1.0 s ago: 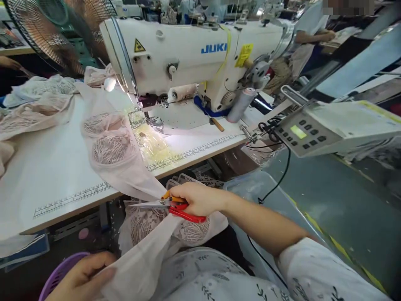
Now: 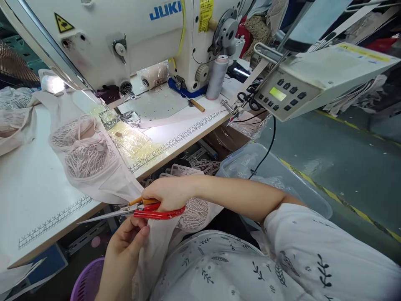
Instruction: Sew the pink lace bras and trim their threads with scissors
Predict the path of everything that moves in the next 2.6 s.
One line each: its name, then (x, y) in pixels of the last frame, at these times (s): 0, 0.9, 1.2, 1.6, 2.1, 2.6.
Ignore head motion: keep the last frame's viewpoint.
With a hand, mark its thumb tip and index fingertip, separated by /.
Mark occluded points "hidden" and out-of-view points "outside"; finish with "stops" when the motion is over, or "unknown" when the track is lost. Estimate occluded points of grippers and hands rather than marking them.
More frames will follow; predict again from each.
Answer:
red and orange handled scissors: (137, 210) (139, 210) (140, 212) (175, 201) (188, 229) (185, 234)
left hand: (148, 224)/(144, 231) (153, 219)/(148, 224) (158, 218)/(154, 210) (148, 220)/(150, 227) (147, 223)/(147, 232) (146, 222)/(146, 233)
right hand: (154, 214)/(157, 208) (155, 215)/(159, 206) (156, 216)/(160, 208) (172, 226)/(178, 207) (184, 247)/(197, 236) (183, 244)/(192, 239)

